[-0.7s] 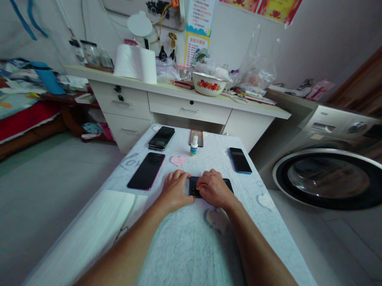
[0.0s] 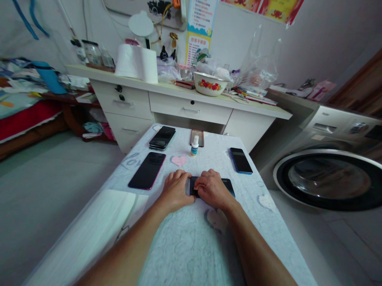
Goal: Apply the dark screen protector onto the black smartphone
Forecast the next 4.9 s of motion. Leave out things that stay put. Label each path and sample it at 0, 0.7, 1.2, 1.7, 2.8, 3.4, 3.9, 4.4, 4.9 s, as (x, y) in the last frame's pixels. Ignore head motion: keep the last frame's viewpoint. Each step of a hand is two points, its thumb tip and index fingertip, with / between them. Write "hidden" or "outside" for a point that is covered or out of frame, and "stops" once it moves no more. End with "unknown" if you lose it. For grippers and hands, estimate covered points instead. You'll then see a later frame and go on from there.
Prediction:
right hand: (201, 188)/(196, 190) (195, 184)/(191, 185) (200, 178)/(197, 178) (195, 183)/(190, 183) (200, 183)/(196, 184) (197, 186)/(192, 187) (195, 178)/(192, 179) (194, 181)/(189, 181) (193, 187)/(187, 188)

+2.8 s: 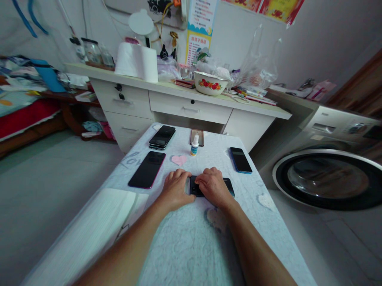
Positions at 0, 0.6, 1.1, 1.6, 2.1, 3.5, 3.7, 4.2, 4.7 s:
right hand: (200, 182)/(196, 183) (197, 185)/(192, 186) (195, 177)/(193, 178) (194, 181)/(189, 181) (193, 186)/(188, 187) (192, 181)/(188, 183) (192, 184)/(188, 185) (192, 185)/(188, 186) (195, 185)/(189, 187)

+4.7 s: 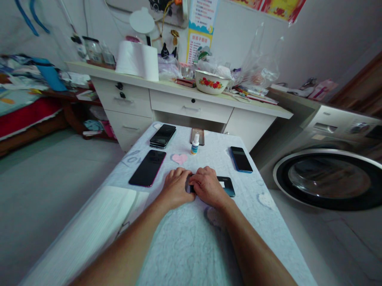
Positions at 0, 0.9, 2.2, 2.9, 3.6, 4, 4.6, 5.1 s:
right hand: (195, 184)/(189, 185) (199, 182)/(195, 184) (199, 183)/(194, 185) (201, 184)/(197, 186) (200, 186)/(196, 187) stops

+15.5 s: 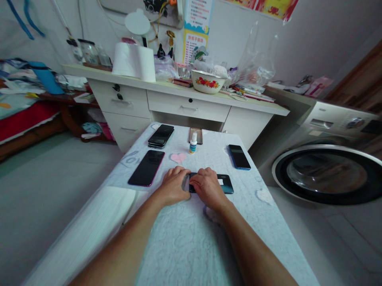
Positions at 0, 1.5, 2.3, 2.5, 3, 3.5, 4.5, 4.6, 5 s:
right hand: (192, 183)/(189, 184) (205, 183)/(202, 185) (196, 186)/(193, 186) (202, 185)/(197, 186) (204, 186)/(200, 187) (199, 190)/(195, 190) (193, 186)/(190, 188) (193, 188)/(190, 190) (194, 191)/(190, 193)

